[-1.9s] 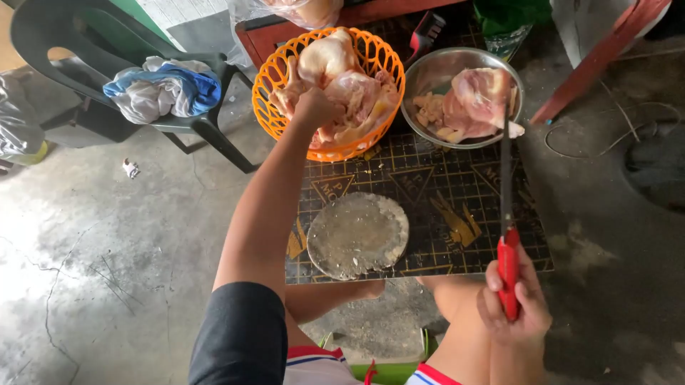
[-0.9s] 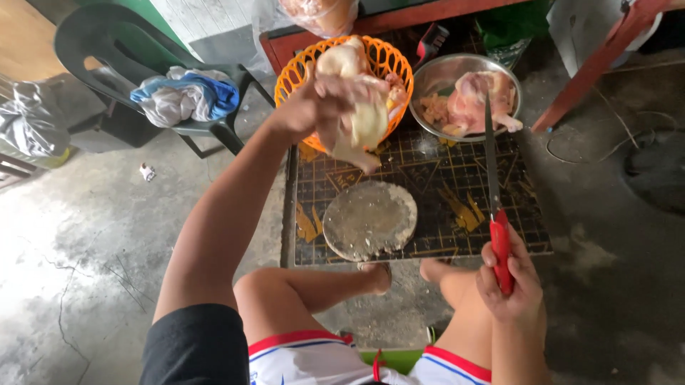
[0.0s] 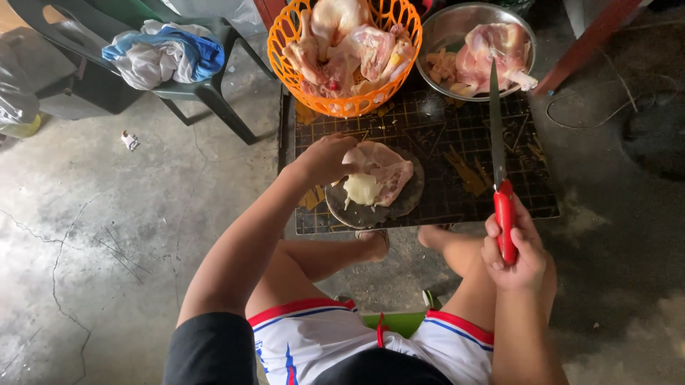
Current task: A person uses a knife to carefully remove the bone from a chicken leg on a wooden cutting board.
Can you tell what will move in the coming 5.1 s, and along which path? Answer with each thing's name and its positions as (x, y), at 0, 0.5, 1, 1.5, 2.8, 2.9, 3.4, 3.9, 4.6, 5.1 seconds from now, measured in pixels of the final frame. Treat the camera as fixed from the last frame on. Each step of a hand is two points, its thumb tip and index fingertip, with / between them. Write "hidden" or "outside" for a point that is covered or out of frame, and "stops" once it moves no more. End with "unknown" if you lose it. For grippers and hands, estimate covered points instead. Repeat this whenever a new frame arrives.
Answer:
red-handled kitchen knife: (500, 171) (477, 194) (451, 229) (413, 239) (389, 257) (387, 257) (384, 253) (386, 246) (387, 261) (408, 252)
left hand: (358, 169)/(357, 147) (374, 205)/(378, 176) (364, 203)/(368, 185) (354, 186)/(364, 168) (362, 193)/(353, 194) (362, 192)/(352, 196) (351, 190)/(350, 192) (341, 199)/(341, 201) (334, 189)/(335, 195) (354, 201)/(347, 179)
right hand: (516, 233)/(511, 195) (493, 252)/(495, 213) (466, 286)/(472, 248) (425, 295)/(432, 259) (398, 313)/(405, 278) (396, 313)/(404, 279) (394, 309)/(399, 273) (398, 301)/(406, 269) (403, 318)/(408, 282) (420, 313)/(429, 278)

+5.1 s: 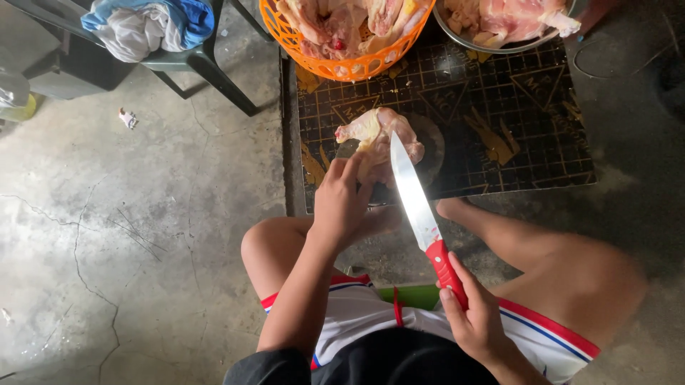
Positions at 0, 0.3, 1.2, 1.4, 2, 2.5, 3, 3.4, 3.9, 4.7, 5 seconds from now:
red-handled kitchen knife: (428, 231) (405, 230) (432, 243) (402, 233) (399, 239) (427, 229) (390, 218) (369, 191) (428, 258) (393, 233) (377, 210)
left hand: (368, 177)/(359, 153) (361, 172)/(355, 175) (344, 188)/(340, 183) (343, 188)/(340, 185) (331, 183)/(331, 184) (349, 179)/(335, 149) (342, 186)/(336, 188) (345, 189)/(339, 188) (334, 188)/(330, 190) (345, 182)/(345, 179) (342, 187)/(342, 185)
right hand: (443, 294)/(452, 257) (423, 288)/(428, 253) (443, 305)/(454, 270) (421, 290)/(425, 257) (427, 299)/(423, 260) (445, 291)/(451, 255) (415, 274)/(414, 239) (393, 243)/(383, 214) (446, 314)/(454, 285) (416, 289)/(417, 258) (399, 261)/(395, 232)

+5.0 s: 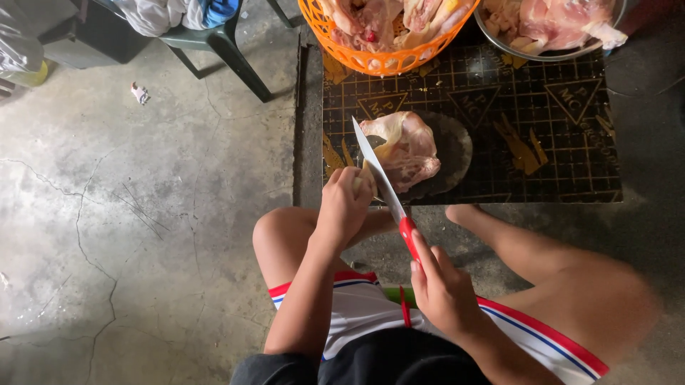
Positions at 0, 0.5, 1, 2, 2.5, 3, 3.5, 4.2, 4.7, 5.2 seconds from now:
red-handled kitchen knife: (398, 210) (401, 213) (402, 211) (530, 216) (536, 212) (535, 210) (516, 196) (521, 194) (548, 185) (550, 189)
pale yellow piece of chicken skin: hidden (367, 182) (370, 187) (373, 173) (389, 140) (419, 143) (413, 134) (443, 132) outside (506, 24)
left hand: (362, 184)/(362, 182) (365, 187)/(362, 179) (363, 190)/(362, 181) (360, 202)/(363, 167) (404, 149)/(411, 143) (415, 160)/(433, 118) (426, 133)/(433, 127) (421, 101)/(456, 110) outside (383, 94)/(386, 98)
right hand: (416, 264)/(416, 234) (422, 272)/(418, 235) (427, 267)/(423, 235) (536, 286)/(554, 250) (538, 278)/(555, 245) (537, 273)/(554, 242) (516, 254)/(530, 225) (519, 250)/(535, 222) (540, 239)/(557, 214) (542, 243)/(564, 219)

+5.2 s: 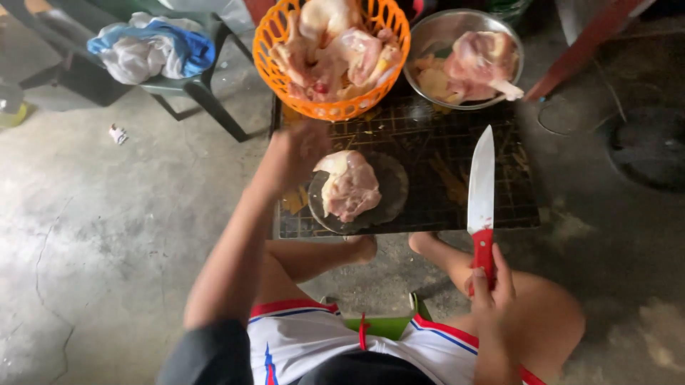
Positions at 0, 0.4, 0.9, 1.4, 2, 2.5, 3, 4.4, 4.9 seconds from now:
red-handled kitchen knife: (481, 219) (439, 229) (410, 263) (408, 252) (387, 264) (373, 230) (373, 273) (356, 217) (389, 295)
left hand: (323, 142)/(325, 146) (333, 215)/(336, 193) (330, 204)/(339, 193) (354, 202)/(350, 194) (345, 197)/(339, 197) (348, 203)/(338, 209) (331, 198)/(331, 199) (311, 202)/(313, 205) (300, 205)/(300, 202)
right hand: (479, 269)/(496, 246) (445, 284)/(455, 254) (423, 322)/(429, 290) (419, 312)/(426, 279) (395, 324)/(403, 290) (376, 283)/(387, 250) (382, 331)/(389, 296) (357, 272)/(369, 238) (410, 363)/(409, 318)

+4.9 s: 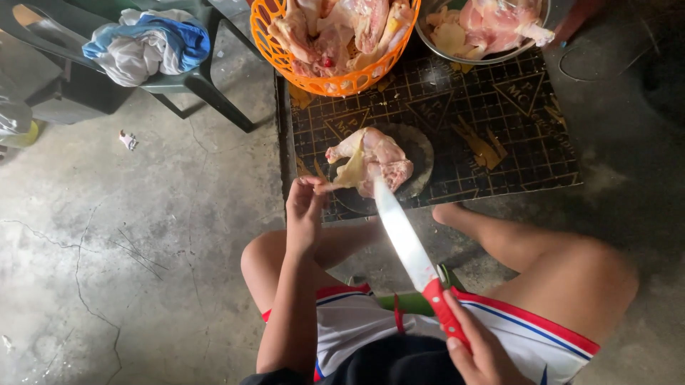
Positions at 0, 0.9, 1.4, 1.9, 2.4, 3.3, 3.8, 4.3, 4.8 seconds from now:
red-handled kitchen knife: (423, 271) (377, 204) (378, 224) (414, 207) (541, 184) (535, 181) (515, 186) (407, 184) (359, 165)
small strip of chicken skin: hidden (348, 173) (342, 177) (325, 175) outside (445, 36) stops
left hand: (320, 187)/(321, 185) (339, 174)/(335, 180) (335, 176)/(331, 183) (325, 181)/(321, 164) outside (359, 164)/(359, 150) (336, 139)/(320, 115) (348, 187)/(349, 170) (349, 183)/(347, 172)
right hand: (452, 338)/(446, 293) (394, 267)/(396, 221) (401, 284)/(392, 244) (427, 278)/(436, 236) (522, 241)/(548, 212) (520, 238)/(541, 205) (506, 247)/(525, 213) (420, 247)/(427, 203) (377, 220)/(370, 182)

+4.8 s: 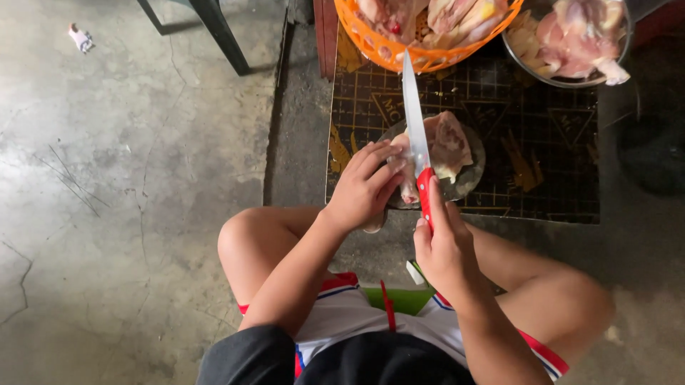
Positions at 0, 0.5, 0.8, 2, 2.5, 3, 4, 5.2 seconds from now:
red-handled kitchen knife: (422, 158) (424, 196) (438, 240) (491, 240) (493, 240) (489, 240) (457, 134) (557, 247)
right hand: (423, 221)/(432, 181) (431, 264)/(437, 221) (453, 311)/(454, 265) (548, 307)/(536, 268) (553, 305)/(537, 269) (549, 304)/(529, 269) (490, 102)/(509, 102) (569, 316)/(577, 283)

